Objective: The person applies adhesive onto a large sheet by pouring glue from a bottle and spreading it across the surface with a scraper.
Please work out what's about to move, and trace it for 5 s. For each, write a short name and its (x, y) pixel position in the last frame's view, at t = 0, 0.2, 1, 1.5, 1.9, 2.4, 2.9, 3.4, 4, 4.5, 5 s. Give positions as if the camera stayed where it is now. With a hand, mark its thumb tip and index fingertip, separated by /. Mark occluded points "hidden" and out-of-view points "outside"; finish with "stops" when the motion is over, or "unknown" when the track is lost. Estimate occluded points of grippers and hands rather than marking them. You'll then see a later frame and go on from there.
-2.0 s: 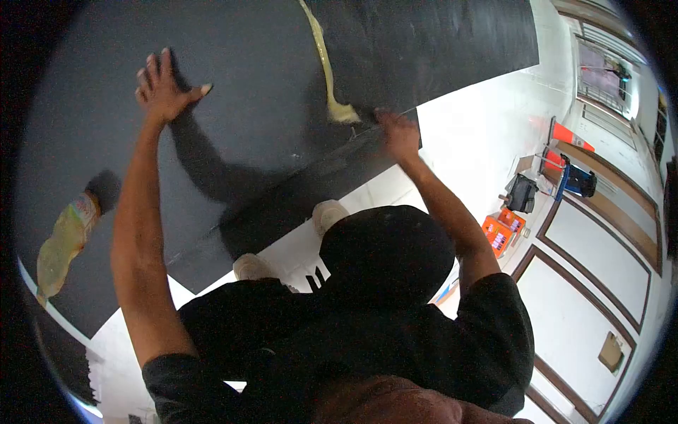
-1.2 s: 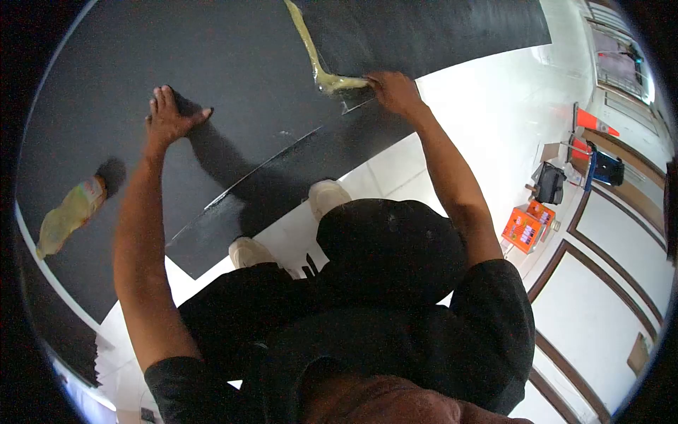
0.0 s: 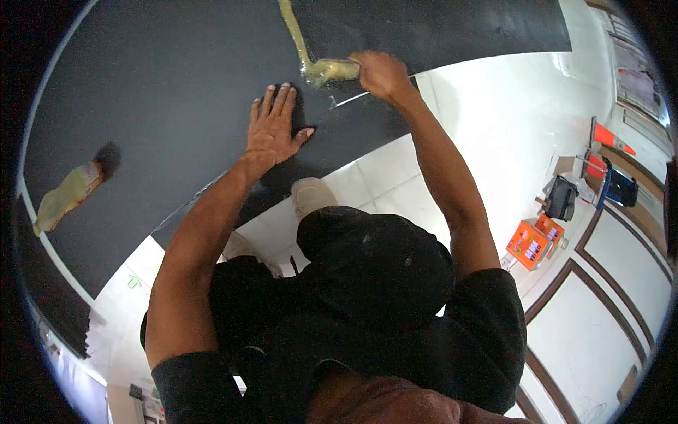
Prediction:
flat glue scraper: (340, 65) (342, 58) (354, 45) (327, 39) (338, 78) (296, 77) (300, 69) outside outside outside outside
narrow black sheet strip: (307, 159) (285, 156) (290, 166) (261, 194) stops
left hand: (307, 129)/(290, 93) (348, 156)/(357, 122) (360, 160)/(372, 139) (214, 148)/(220, 111) (203, 242)/(168, 239) (210, 246)/(174, 264) (180, 223)/(137, 221) (157, 95)/(123, 63) (151, 98)/(120, 70) (146, 98)/(120, 70) (152, 99)/(121, 69)
right hand: (361, 71)/(350, 56) (363, 62)/(352, 46) (373, 53)/(363, 40) (350, 38)/(341, 30) (354, 89)/(350, 79) (319, 105)/(311, 94) (301, 65)/(296, 68) outside outside outside outside

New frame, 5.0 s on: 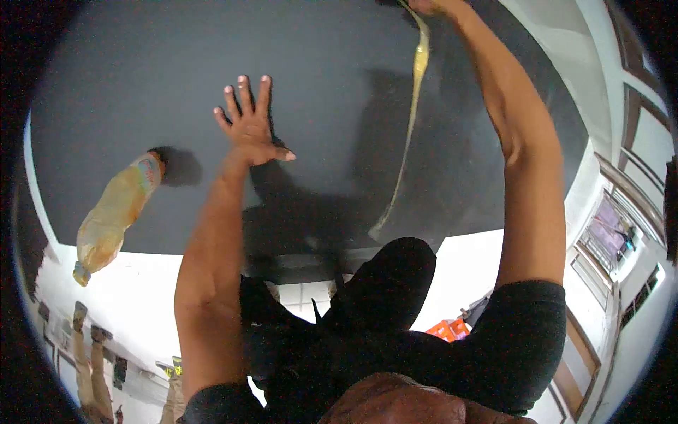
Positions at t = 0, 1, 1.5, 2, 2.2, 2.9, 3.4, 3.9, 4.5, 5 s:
flat glue scraper: (408, 6) (379, 5) (371, 103) (361, 201) (356, 225) (369, 233) (361, 236) (371, 239) (396, 215) (406, 187)
left hand: (285, 156)/(265, 78) (285, 153)/(265, 76) (287, 150)/(268, 77) (286, 141)/(269, 87) (279, 159)/(268, 113) (269, 283)/(255, 262) (275, 290)/(298, 291) (269, 292)/(290, 284) (253, 243)/(263, 216) unknown
right hand: (408, 0)/outside outside (368, 39)/(371, 32) (387, 217)/(370, 200) (377, 241)/(364, 224) (386, 239)/(378, 228) (380, 242)/(374, 228) (383, 251)/(392, 239) (405, 228)/(413, 212) (409, 199)/(409, 184)

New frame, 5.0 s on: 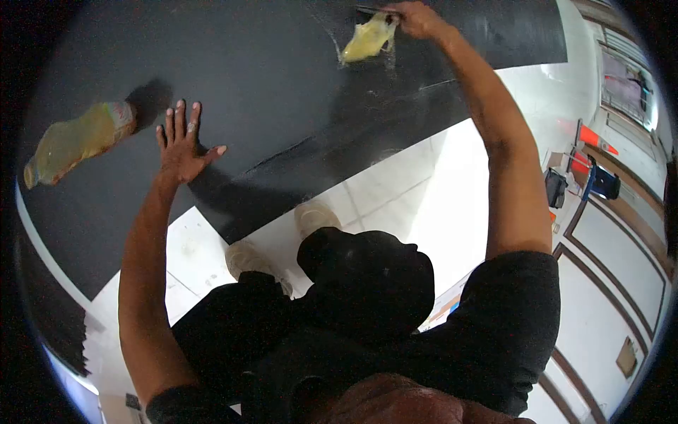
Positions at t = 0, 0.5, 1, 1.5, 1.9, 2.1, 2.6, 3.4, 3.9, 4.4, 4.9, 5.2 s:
flat glue scraper: (376, 13) (368, 89) (338, 94) (352, 27) (344, 76) (319, 100) (327, 100) (338, 95) (332, 87) (329, 91) (324, 94) (330, 84)
plastic bottle of yellow glue: (79, 141) (79, 141) (79, 141) (79, 141) (79, 141) (79, 141) (75, 137) (54, 251) (57, 256) stops
narrow black sheet strip: (328, 160) (328, 160) (328, 160) (328, 160) (328, 160) (328, 160) (328, 160) (328, 160) (328, 160) (328, 160) (328, 160) (306, 162)
right hand: (387, 21)/(378, 11) (386, 110)/(374, 94) (340, 119)/(340, 107) (344, 39)/(346, 35) (358, 87)/(346, 71) (333, 121)/(327, 104) (328, 115)/(329, 100) (334, 104)/(342, 104) (328, 106)/(335, 102) (325, 106)/(327, 101) (320, 104)/(331, 97) (324, 99)/(337, 88)

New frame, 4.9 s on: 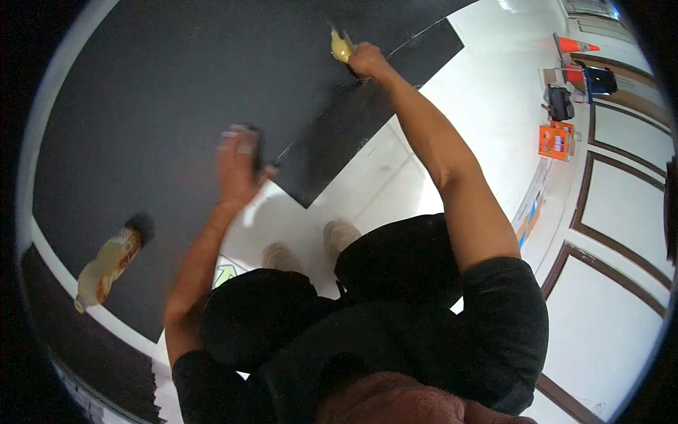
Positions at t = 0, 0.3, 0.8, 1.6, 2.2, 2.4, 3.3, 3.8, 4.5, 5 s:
flat glue scraper: (350, 51) (351, 43) (360, 36) (354, 41) (351, 41) (352, 41) (356, 40) (362, 52) (376, 46) (372, 43)
narrow black sheet strip: (358, 119) (351, 119) (349, 120) (349, 127) (347, 133) (347, 135) (321, 165) (302, 177) (310, 173) (312, 172)
left hand: (268, 169)/(248, 137) (334, 219)/(329, 181) (315, 247)/(300, 212) (325, 216)/(326, 184) unknown
right hand: (350, 57)/(355, 54) (351, 54)/(357, 47) (360, 43)/(361, 38) (358, 41)/(357, 34) (350, 42)/(351, 31) (354, 44)/(354, 34) (355, 39)/(355, 29) (353, 23)/(361, 28) (378, 26)/(377, 22) (373, 24)/(371, 22)

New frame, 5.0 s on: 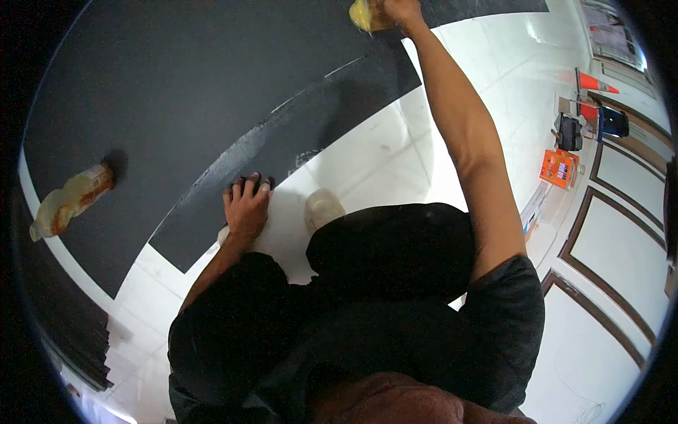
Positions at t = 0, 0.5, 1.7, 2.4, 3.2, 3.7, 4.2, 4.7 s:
flat glue scraper: (378, 14) outside outside outside hidden hidden hidden hidden
narrow black sheet strip: (288, 141) (320, 65) stops
left hand: (266, 194)/(265, 181) (204, 78)/(185, 32) (194, 43)/(158, 20) (196, 34)/(164, 24) unknown

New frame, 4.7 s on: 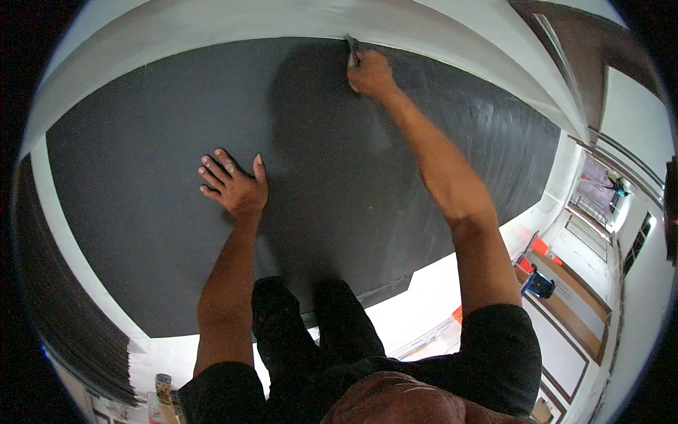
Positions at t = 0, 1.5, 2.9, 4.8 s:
flat glue scraper: (353, 53) (166, 76) (371, 201) (318, 148)
left hand: (257, 159)/(217, 149) (259, 162)/(219, 151) (279, 172)/(226, 159) (312, 252)/(268, 224)
right hand: (348, 68)/(355, 65) (183, 98)/(192, 82) (386, 212)/(376, 195) (346, 151)/(340, 144)

